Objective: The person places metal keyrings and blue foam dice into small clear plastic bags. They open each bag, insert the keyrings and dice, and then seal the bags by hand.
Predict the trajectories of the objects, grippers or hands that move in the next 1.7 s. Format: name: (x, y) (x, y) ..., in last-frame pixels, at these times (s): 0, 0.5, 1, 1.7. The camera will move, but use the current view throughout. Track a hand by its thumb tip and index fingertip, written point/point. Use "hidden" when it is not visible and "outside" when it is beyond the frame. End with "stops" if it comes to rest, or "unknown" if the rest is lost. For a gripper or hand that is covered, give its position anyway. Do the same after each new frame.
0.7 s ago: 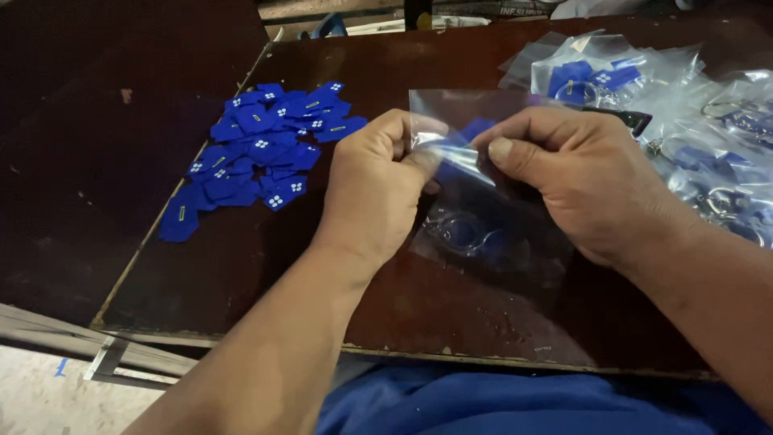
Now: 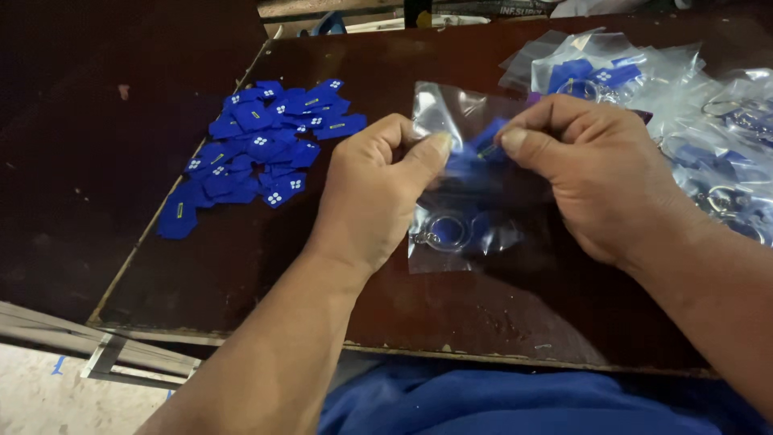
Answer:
clear plastic bag with keyring: (471, 181) (479, 193) (435, 190) (434, 175)
blue foam dice piece: (476, 151) (494, 141) (487, 175) (546, 88)
left hand: (446, 140)/(437, 170) (451, 150)/(448, 172) (390, 121)/(394, 125) (389, 135)/(390, 125)
right hand: (503, 138)/(499, 145) (525, 117)/(523, 130) (497, 155)/(503, 145) (568, 101)/(592, 99)

